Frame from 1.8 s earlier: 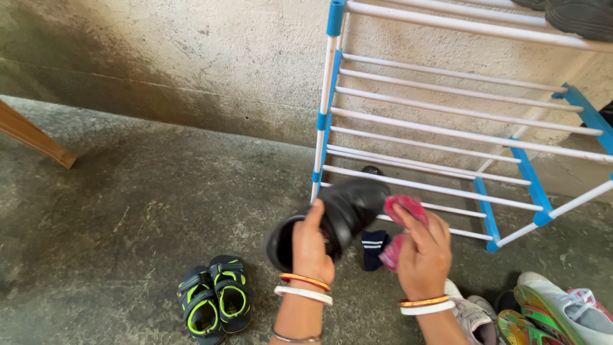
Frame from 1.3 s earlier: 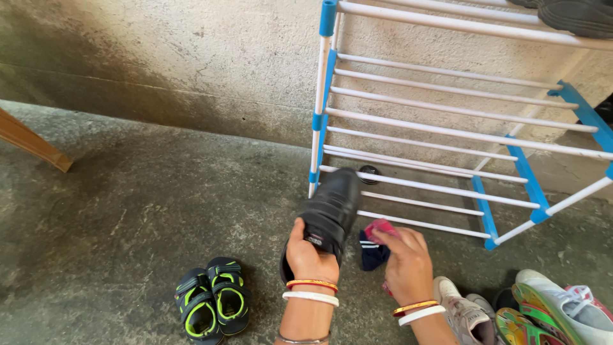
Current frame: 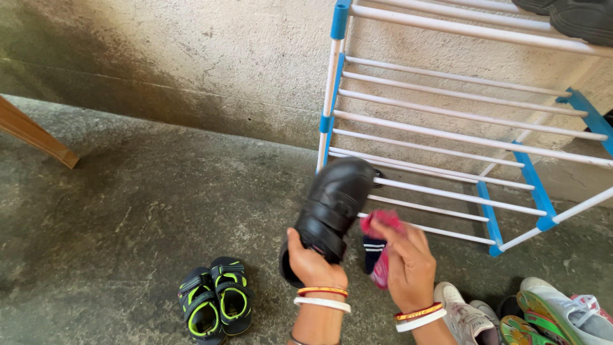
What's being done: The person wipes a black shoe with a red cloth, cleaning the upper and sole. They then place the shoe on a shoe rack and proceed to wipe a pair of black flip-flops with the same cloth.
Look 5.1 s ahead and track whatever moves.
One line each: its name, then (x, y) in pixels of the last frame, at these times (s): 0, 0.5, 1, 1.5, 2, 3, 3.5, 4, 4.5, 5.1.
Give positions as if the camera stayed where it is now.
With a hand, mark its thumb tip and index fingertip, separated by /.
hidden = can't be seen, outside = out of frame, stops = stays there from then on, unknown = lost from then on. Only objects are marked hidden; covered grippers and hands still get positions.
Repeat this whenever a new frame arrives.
black velcro-strap shoe: (329, 216) (334, 205) (338, 209) (355, 213) (362, 217) (354, 223) (354, 214) (348, 222) (355, 230) (360, 236)
red cloth: (381, 232) (386, 237) (372, 234) (381, 223) (412, 203) (419, 197) (421, 196) (414, 206) (409, 212) (396, 225)
left hand: (287, 232)/(308, 220) (296, 228)/(316, 211) (303, 227)/(324, 208) (318, 230)/(339, 211) (324, 228)/(345, 212) (342, 211)/(352, 218) (383, 247)/(376, 231) (379, 256)/(384, 243) (386, 256)/(393, 239) (392, 258)/(415, 232)
right hand: (393, 247)/(375, 226) (403, 248)/(384, 227) (387, 250)/(370, 236) (380, 250)/(373, 227) (414, 221)/(427, 188) (421, 231)/(404, 204) (444, 232)/(428, 198) (447, 238)/(424, 211) (454, 242)/(427, 213) (435, 262)/(403, 234)

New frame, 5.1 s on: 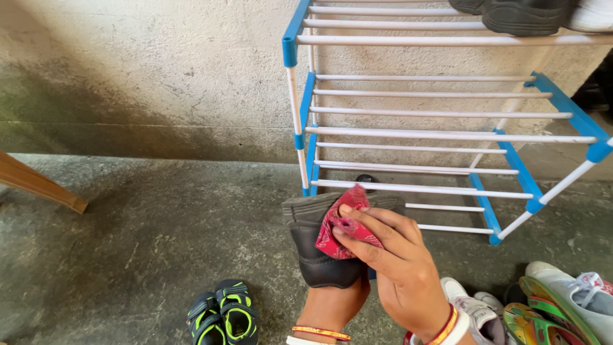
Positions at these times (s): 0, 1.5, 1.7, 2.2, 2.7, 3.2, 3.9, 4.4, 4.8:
black velcro-strap shoe: (326, 240) (327, 223) (321, 222) (323, 222) (330, 221) (336, 220) (315, 242) (315, 262) (320, 243)
red cloth: (345, 225) (396, 207) (371, 208) (399, 204) (410, 200) (419, 195) (353, 220) (355, 257) (339, 237)
left hand: (358, 255)/(372, 229) (348, 256)/(351, 244) (347, 255)/(350, 244) (351, 246)/(346, 243) (356, 241)/(346, 243) (344, 224)/(343, 225) (293, 227)/(300, 224) (309, 255)/(310, 253) (327, 244)/(325, 241)
right hand: (383, 253)/(349, 232) (421, 233)/(390, 203) (400, 235)/(372, 208) (416, 229)/(394, 199) (425, 223)/(407, 192) (434, 222)/(416, 189) (372, 245)/(350, 225) (363, 266)/(349, 248) (350, 259)/(335, 234)

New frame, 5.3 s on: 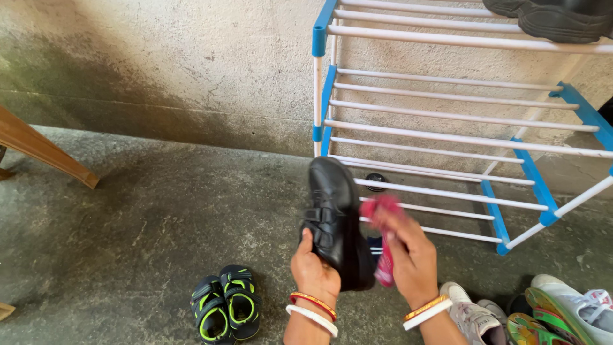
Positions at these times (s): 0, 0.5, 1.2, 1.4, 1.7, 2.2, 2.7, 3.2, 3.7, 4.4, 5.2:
black velcro-strap shoe: (335, 222) (321, 208) (339, 207) (350, 206) (333, 208) (334, 208) (345, 223) (344, 222) (323, 208) (338, 219) (325, 217)
red cloth: (382, 218) (338, 251) (377, 211) (369, 205) (348, 232) (369, 233) (364, 214) (391, 202) (394, 217) (400, 197) (416, 216)
left hand: (303, 231)/(316, 223) (292, 222)/(305, 213) (308, 216)/(320, 210) (318, 218)/(324, 212) (311, 212)/(310, 208) (331, 215)/(325, 201) (335, 218)/(338, 211) (353, 223)/(341, 222) (324, 206)/(313, 211) (355, 225)/(334, 222) (337, 215)/(320, 213)
right hand: (388, 238)/(376, 220) (363, 261)/(342, 247) (378, 234)/(376, 205) (367, 243)/(359, 210) (373, 251)/(351, 233) (388, 250)/(368, 233) (370, 248)/(354, 219) (392, 233)/(377, 204) (411, 239)/(393, 222) (410, 231)/(394, 205) (432, 237)/(409, 213)

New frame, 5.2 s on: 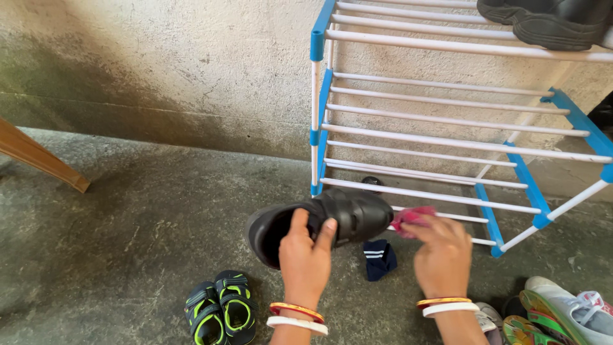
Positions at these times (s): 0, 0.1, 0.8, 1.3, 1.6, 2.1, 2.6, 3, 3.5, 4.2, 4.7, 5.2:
black velcro-strap shoe: (322, 222) (322, 220) (337, 217) (327, 215) (335, 215) (329, 226) (328, 222) (335, 235) (340, 240) (355, 246) (358, 249) (323, 261)
red cloth: (412, 220) (419, 219) (384, 225) (344, 250) (361, 229) (357, 219) (358, 232) (354, 227) (356, 226) (376, 228) (375, 220) (386, 283)
left hand: (334, 220)/(317, 218) (328, 217)/(311, 216) (305, 216)/(310, 214) (290, 220)/(304, 214) (299, 228)/(315, 217) (307, 222)/(322, 222) (300, 216)/(320, 220) (329, 225)/(333, 231) (364, 277)/(368, 270) (360, 281)/(373, 275) (359, 278)/(370, 273) (333, 261)/(316, 252)
right hand: (428, 242)/(405, 218) (434, 241)/(413, 217) (403, 244)/(383, 227) (365, 266)/(348, 248) (366, 252)/(359, 223) (372, 249)/(357, 224) (384, 248)/(363, 234) (374, 253)/(352, 234) (378, 251)/(356, 232) (393, 244)/(372, 227) (392, 243)/(372, 223) (404, 294)/(387, 290)

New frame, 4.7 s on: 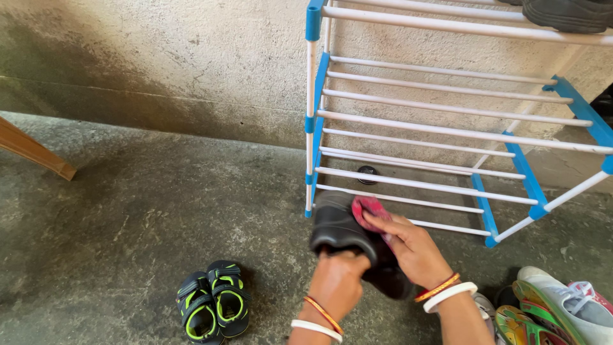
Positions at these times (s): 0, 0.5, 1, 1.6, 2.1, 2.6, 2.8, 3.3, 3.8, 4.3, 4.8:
black velcro-strap shoe: (352, 241) (317, 254) (324, 277) (327, 270) (324, 264) (325, 266) (327, 268) (325, 268) (326, 269) (326, 269) (338, 280)
red cloth: (370, 213) (380, 275) (389, 298) (389, 298) (389, 298) (389, 298) (389, 298) (389, 298) (389, 298) (389, 298) hidden
navy sock with white stripes: (357, 254) (357, 254) (357, 254) (357, 254) (336, 213) (329, 246) (321, 242) (315, 245) (318, 232) (312, 248) (329, 280)
left hand: (354, 271)/(365, 266) (327, 254)/(310, 244) (319, 269)/(321, 274) (314, 266)/(323, 263) (317, 270)/(325, 273) (330, 286)/(323, 283) (331, 290)/(325, 284) (322, 279)/(328, 277) (321, 292)/(315, 282) (323, 297)/(304, 283) (332, 300)/(320, 284)
right hand: (387, 235)/(366, 215) (398, 286)/(382, 281) (383, 282)/(376, 276) (372, 258)/(376, 246) (372, 272)/(368, 266) (349, 287)/(347, 271) (353, 286)/(345, 264) (333, 301)/(330, 281) (338, 293)/(337, 284) (345, 289)/(352, 280) (356, 299)/(359, 293)

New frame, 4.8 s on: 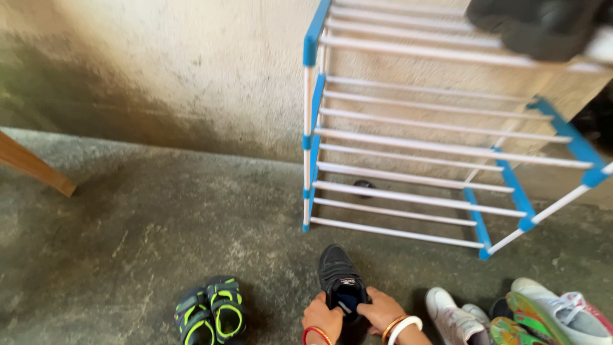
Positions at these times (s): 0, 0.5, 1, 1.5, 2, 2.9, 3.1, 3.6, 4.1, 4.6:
black velcro-strap shoe: (343, 287) (393, 234) (463, 127) (492, 40) (473, 36) (441, 33) (441, 22) stops
navy sock with white stripes: (347, 302) (404, 242) (503, 111) outside outside hidden hidden hidden hidden hidden
left hand: (337, 309)/(325, 292) (400, 248)/(380, 240) (514, 119)/(464, 106) outside outside outside (601, 11)/outside outside outside outside
right hand: (361, 307)/(363, 301) (423, 246)/(419, 243) (532, 113)/(521, 129) outside (516, 34)/(518, 18) (534, 16)/outside outside outside outside outside

